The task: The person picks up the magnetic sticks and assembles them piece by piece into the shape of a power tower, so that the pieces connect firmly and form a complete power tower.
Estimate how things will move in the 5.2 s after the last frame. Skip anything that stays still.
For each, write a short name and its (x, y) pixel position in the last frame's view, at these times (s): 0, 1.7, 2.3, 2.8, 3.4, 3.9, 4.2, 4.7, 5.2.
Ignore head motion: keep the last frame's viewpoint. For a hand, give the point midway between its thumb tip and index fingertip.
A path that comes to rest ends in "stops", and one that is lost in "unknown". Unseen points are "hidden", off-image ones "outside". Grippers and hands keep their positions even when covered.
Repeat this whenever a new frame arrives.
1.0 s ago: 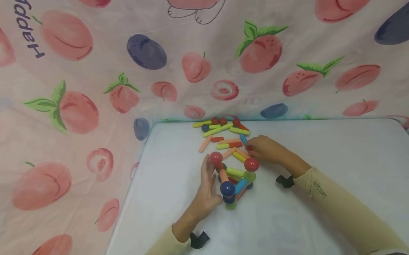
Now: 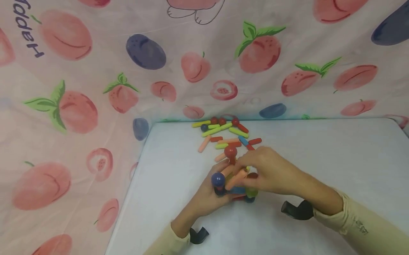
magnetic stick and ball tower: (235, 178) (232, 175) (239, 168) (236, 170) (236, 176) (232, 178) (236, 177) (241, 174) (238, 173)
long peach magnetic stick: (236, 179) (232, 163) (240, 149) (240, 156) (241, 164) (242, 175) (246, 176) (241, 181) (236, 185)
long yellow magnetic stick: hidden hidden (247, 161) (241, 173) (233, 181) (221, 175) (225, 177) (231, 166) (231, 164)
long red magnetic stick: (251, 148) (251, 148) (251, 148) (251, 148) (251, 148) (250, 148) (248, 151) (243, 159) (238, 175)
left hand: (235, 177) (218, 169) (230, 170) (238, 176) (229, 180) (217, 169) (229, 176) (231, 172) (228, 175)
right hand: (236, 180) (249, 159) (246, 162) (241, 176) (247, 182) (251, 149) (253, 154) (243, 158) (240, 172)

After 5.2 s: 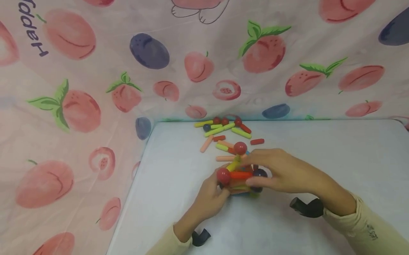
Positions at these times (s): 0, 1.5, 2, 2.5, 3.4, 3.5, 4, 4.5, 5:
magnetic stick and ball tower: (241, 174) (242, 174) (230, 169) (238, 173) (238, 172) (239, 174) (244, 195) (244, 194) (242, 184)
long yellow magnetic stick: (234, 165) hidden (241, 162) (248, 170) (241, 183) (239, 186) (235, 202) (235, 202) (239, 197)
long red magnetic stick: (241, 176) (234, 159) (227, 151) (238, 154) (241, 155) (241, 158) (256, 191) (257, 191) (251, 185)
long red magnetic stick: (257, 142) (245, 172) (225, 166) (229, 168) (229, 162) (229, 164) (242, 178) (242, 177) (244, 169)
blue magnetic stick: hidden hidden hidden hidden (243, 174) (242, 177) (238, 194) (237, 194) (233, 180)
left hand: (231, 175) (233, 174) (218, 157) (225, 160) (235, 173) (235, 176) (235, 191) (235, 190) (231, 175)
right hand: (243, 173) (246, 170) (248, 150) unknown

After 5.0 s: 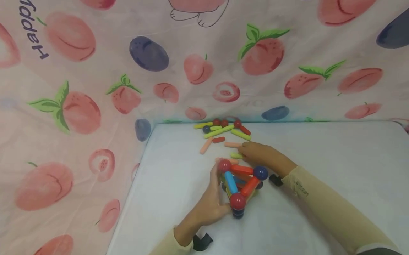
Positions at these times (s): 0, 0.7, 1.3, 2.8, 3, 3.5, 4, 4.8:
magnetic stick and ball tower: (241, 186) (250, 185) (250, 183) (235, 194) (235, 191) (237, 182) (239, 178) (235, 192)
long yellow magnetic stick: (238, 199) (244, 191) (245, 191) hidden hidden hidden hidden hidden
long red magnetic stick: (250, 187) (263, 177) (263, 178) (229, 196) (227, 192) (227, 177) (228, 176) (234, 175)
long red magnetic stick: (242, 171) (248, 166) (248, 167) (247, 191) (246, 190) (247, 179) (248, 178) (228, 192)
blue magnetic stick: (231, 183) (247, 184) (247, 185) (233, 178) (233, 175) (237, 165) (239, 163) (247, 188)
short red magnetic stick: hidden (267, 144) (266, 151) (248, 210) (243, 207) (239, 190) (236, 188) (214, 171)
short lime magnetic stick: (236, 156) (236, 156) (236, 156) hidden hidden (249, 141) (252, 155) (239, 199)
left hand: (230, 177) (243, 182) (244, 180) (230, 192) (228, 184) (224, 179) (227, 180) (223, 185)
right hand: (242, 159) (264, 143) (261, 156) (229, 156) (238, 156) (251, 141) (256, 161) (220, 143)

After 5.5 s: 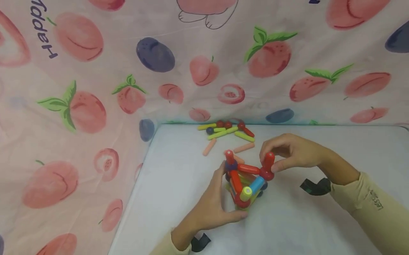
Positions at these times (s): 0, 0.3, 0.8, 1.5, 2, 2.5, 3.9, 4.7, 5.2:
magnetic stick and ball tower: (246, 183) (247, 181) (238, 180) (237, 179) (236, 179) (237, 180) (233, 178) (233, 178) (229, 176)
long red magnetic stick: (249, 169) (251, 170) (245, 168) (245, 168) (244, 167) (245, 167) (245, 170) (236, 176) (229, 180)
long red magnetic stick: (236, 182) (235, 178) (228, 168) (229, 166) (229, 166) (228, 166) (232, 160) (232, 158) (234, 164)
blue magnetic stick: (256, 186) (254, 187) (237, 182) (236, 182) (236, 182) (236, 181) (228, 174) (227, 173) (220, 167)
short red magnetic stick: (229, 157) (233, 154) (236, 145) (238, 145) (237, 144) (237, 144) (249, 147) (251, 148) (248, 169)
short lime magnetic stick: (246, 194) (239, 191) (219, 175) (219, 174) (219, 173) (218, 173) (215, 157) (216, 154) (221, 146)
short red magnetic stick: (268, 161) (270, 169) (256, 177) (256, 177) (256, 177) (255, 177) (242, 181) hidden hidden
red magnetic ball: (242, 125) (242, 125) (242, 125) hidden hidden hidden (255, 136) (241, 170) (210, 168)
left hand: (237, 181) (241, 181) (231, 178) (230, 178) (230, 177) (230, 178) (222, 169) (231, 177) (222, 176)
right hand: (265, 162) (267, 174) (256, 147) (241, 135) (248, 139) (251, 143) (247, 144) (245, 163) (250, 166)

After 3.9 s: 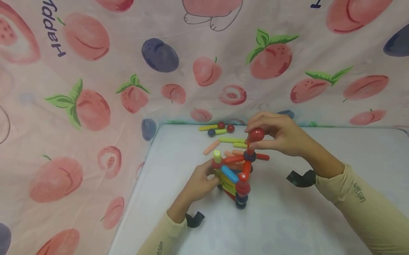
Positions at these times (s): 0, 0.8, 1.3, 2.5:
long red magnetic stick: (247, 169) (237, 175) (231, 179) (226, 179)
blue magnetic stick: (229, 174) (229, 171) (221, 166) (223, 163)
short red magnetic stick: (251, 147) (253, 147) (249, 168) (244, 179)
short lime magnetic stick: (217, 157) (218, 153) (223, 145) (234, 146)
red magnetic ball: (257, 135) (243, 168) (212, 167) (208, 158)
red magnetic ball: (230, 129) (230, 129) (230, 129) (241, 124)
left hand: (223, 168) (233, 175) (224, 175) (222, 171)
right hand: (249, 143) (248, 161) (251, 165) (237, 127)

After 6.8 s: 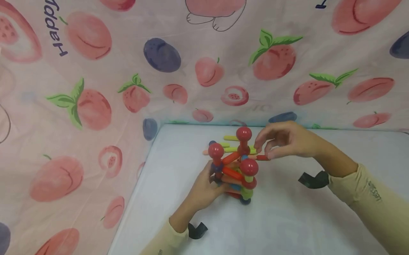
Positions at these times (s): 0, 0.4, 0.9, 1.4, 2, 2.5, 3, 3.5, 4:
magnetic stick and ball tower: (236, 174) (233, 174) (220, 174) (227, 175) (230, 174) (240, 175) stops
long red magnetic stick: (230, 159) (228, 161) (213, 162) (219, 163) (223, 162) (233, 162) hidden hidden hidden
long red magnetic stick: (233, 174) (231, 176) (218, 177) (225, 178) (228, 177) (240, 177) (241, 177) stops
blue magnetic stick: (244, 159) (241, 160) (226, 160) (232, 161) (236, 162) (247, 164) (249, 165) (250, 167) (253, 168)
short red magnetic stick: (217, 161) (214, 166) (199, 168) hidden hidden hidden hidden hidden hidden
short lime magnetic stick: (249, 178) (248, 179) (234, 179) (243, 179) (246, 179) (258, 176) hidden hidden hidden
short red magnetic stick: (243, 144) (238, 145) (223, 146) (228, 147) (232, 146) (240, 145) stops
red magnetic ball: (243, 135) (238, 135) (221, 136) (228, 137) (232, 136) (241, 136) stops
red magnetic ball: (216, 151) (212, 156) (197, 158) (205, 160) (209, 160) (221, 160) (224, 160) (229, 167) (211, 158)
red magnetic ball: (249, 167) (248, 168) (232, 168) (242, 168) (246, 168) (260, 166) (261, 164) (263, 162) (265, 160)
long peach magnetic stick: hidden (247, 157) (247, 157) (251, 157) (254, 157) (262, 135) (244, 167) (246, 162) (241, 165)
left hand: (229, 170) (223, 171) (211, 173) (218, 173) (222, 173) (232, 174) (232, 168) (240, 170) (232, 169)
right hand: (260, 150) (258, 149) (251, 160) (260, 154) (261, 157) (267, 129) (246, 165) (246, 160) (257, 159)

